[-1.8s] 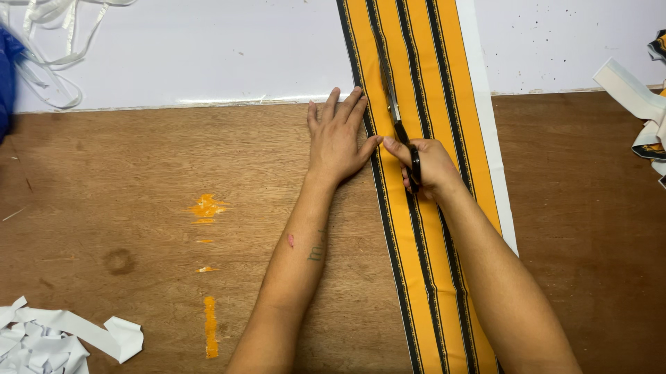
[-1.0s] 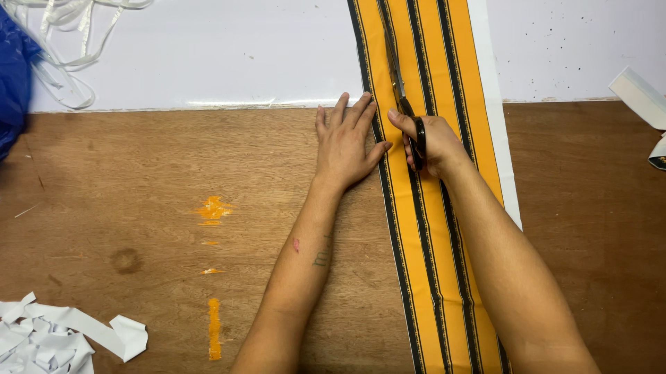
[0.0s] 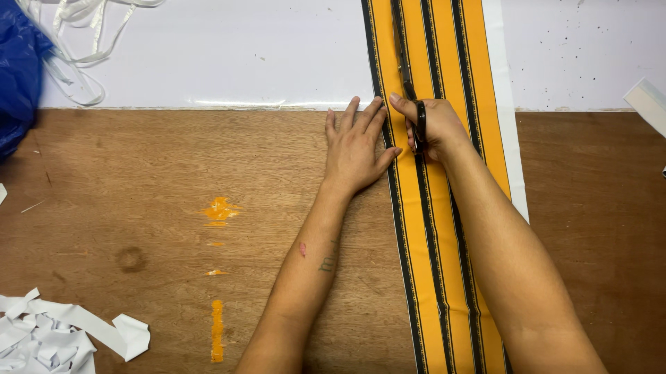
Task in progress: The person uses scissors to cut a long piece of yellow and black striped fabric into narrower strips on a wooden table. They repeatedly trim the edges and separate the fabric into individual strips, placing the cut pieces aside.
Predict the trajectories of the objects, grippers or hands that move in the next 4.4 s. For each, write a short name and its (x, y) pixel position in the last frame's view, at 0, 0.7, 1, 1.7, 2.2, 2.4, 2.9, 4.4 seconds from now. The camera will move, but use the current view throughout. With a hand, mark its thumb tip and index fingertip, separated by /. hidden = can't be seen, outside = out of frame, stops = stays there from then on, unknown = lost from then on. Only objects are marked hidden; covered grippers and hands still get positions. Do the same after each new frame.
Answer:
large black-handled scissors: (407, 75) (408, 70) (507, 236) (645, 342) (650, 349) (650, 353) (654, 353) outside
narrow yellow and black fabric strip: hidden hidden (396, 213) (411, 310) (381, 334) (604, 312) hidden hidden
left hand: (399, 150)/(383, 107) (400, 153)/(384, 109) (383, 148)/(378, 139) (403, 358)/(405, 351) (372, 348)/(371, 334) outside (486, 332)/(496, 302) outside/(463, 362)
right hand: (392, 96)/(410, 120) (399, 93)/(412, 119) (495, 280)/(502, 290) (595, 356)/(585, 358) (601, 359)/(591, 360) (603, 362)/(592, 362) (602, 364)/(598, 368) outside

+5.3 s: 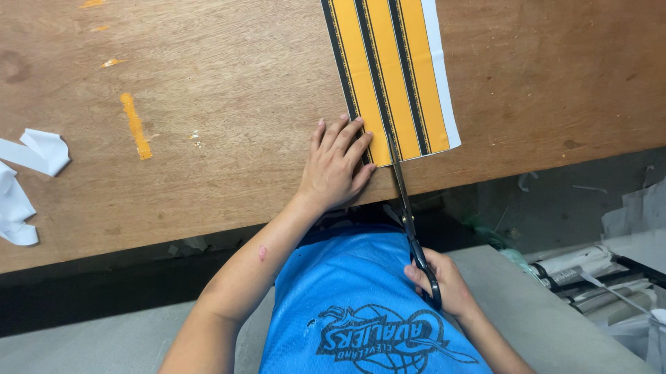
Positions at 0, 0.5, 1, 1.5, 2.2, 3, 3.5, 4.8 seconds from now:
large black-handled scissors: (407, 215) (403, 193) (404, 193) (397, 171) (396, 166) (389, 127) (386, 111) (368, 44)
left hand: (373, 166)/(367, 132) (372, 167)/(365, 132) (371, 166)/(363, 131) (370, 169)/(364, 134) (370, 166)/(365, 130) (369, 165)/(364, 130) (369, 165)/(364, 130) (363, 154)/(359, 121)
right hand: (403, 266)/(413, 272) (400, 238)/(408, 248) (398, 240)/(410, 252) (396, 213)/(402, 227) (389, 208)/(399, 222) (385, 167)/(389, 182) (387, 152)/(395, 173) (362, 83)/(374, 107)

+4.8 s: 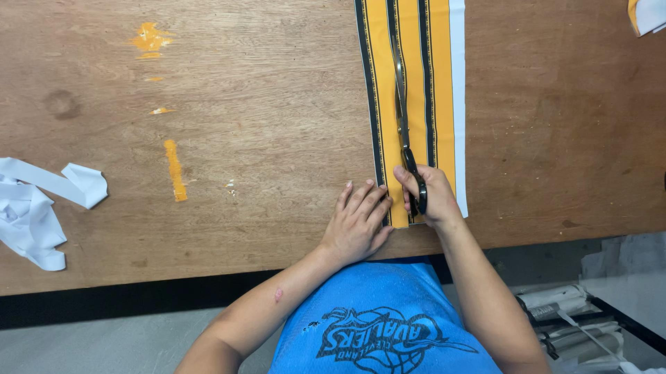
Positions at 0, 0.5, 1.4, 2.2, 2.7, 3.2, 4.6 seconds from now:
large black-handled scissors: (404, 133) (400, 128) (402, 109) (403, 65) (401, 18) (404, 15) outside
left hand: (390, 229)/(389, 199) (378, 125)/(370, 83) (383, 108)/(375, 53) (383, 104)/(375, 50) stops
right hand: (396, 167)/(403, 187) (394, 164)/(402, 182) (394, 146)/(401, 165) (392, 105)/(399, 127) (394, 57)/(400, 90) (395, 53)/(400, 85) (400, 21)/(398, 63)

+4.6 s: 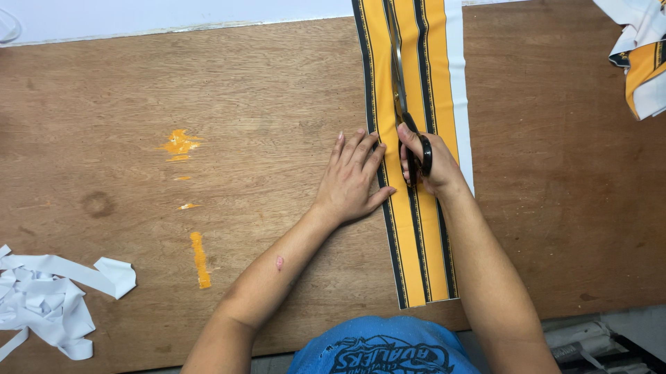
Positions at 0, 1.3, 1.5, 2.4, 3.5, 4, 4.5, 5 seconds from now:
large black-handled scissors: (402, 101) (401, 80) (401, 62) (396, 14) outside outside outside outside
left hand: (393, 189)/(381, 144) (394, 186)/(380, 141) (395, 186)/(380, 140) (395, 183)/(379, 135) (395, 178)/(379, 129) stops
right hand: (403, 125)/(404, 155) (400, 102)/(404, 134) (398, 86)/(404, 120) (392, 38)/(399, 77) outside/(402, 28) outside/(400, 13) outside outside

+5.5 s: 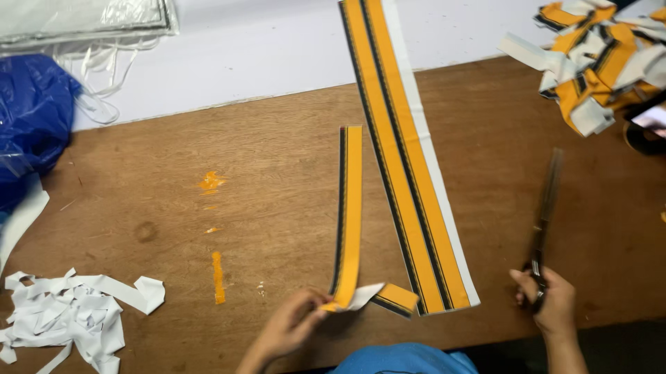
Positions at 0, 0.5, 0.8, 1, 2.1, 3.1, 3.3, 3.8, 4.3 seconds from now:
large black-handled scissors: (540, 234) (547, 228) (532, 236) (524, 238) (524, 263) (531, 234) (539, 232) (545, 234) (552, 236)
yellow and black striped fabric panel with white edge: (406, 156) (406, 156) (406, 156) (406, 156) (374, 159) (242, 154) (258, 132) (273, 74) (291, 101)
narrow yellow and black fabric strip: (347, 260) (334, 207) (279, 254) (372, 246) hidden hidden hidden hidden hidden
left hand: (324, 310)/(321, 305) (335, 272)/(332, 240) (305, 279)/(303, 271) (406, 201)/(395, 200) outside (263, 165)/(254, 142) (319, 109)/(317, 81) outside (265, 239)/(251, 212)
right hand: (513, 270)/(519, 277) (509, 259)/(512, 267) (494, 271)/(498, 276) (491, 269)/(493, 275) (493, 272)/(493, 277) (504, 266)/(501, 270) (511, 258)/(508, 264) unknown

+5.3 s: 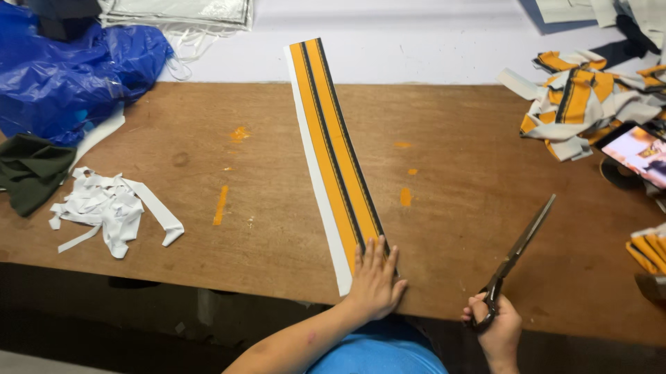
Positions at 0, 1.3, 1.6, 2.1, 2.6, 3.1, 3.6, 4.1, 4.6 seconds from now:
large black-handled scissors: (507, 265) (405, 353) (406, 356) (411, 363) (407, 346) (403, 334) (403, 331) (392, 304) (385, 286)
yellow and black striped fabric panel with white edge: (335, 166) (357, 205) (359, 211) (361, 216) (362, 216) (362, 216) (361, 212) (360, 208) (359, 204)
left hand: (404, 283)/(393, 247) (375, 307)/(371, 301) (374, 308)/(372, 301) (375, 309)/(373, 301) (376, 309)/(374, 302) (375, 309)/(373, 301) (373, 310)/(373, 302) stops
right hand: (474, 299)/(474, 301) outside outside outside outside outside outside (392, 338)/(406, 355) (388, 320)/(399, 338)

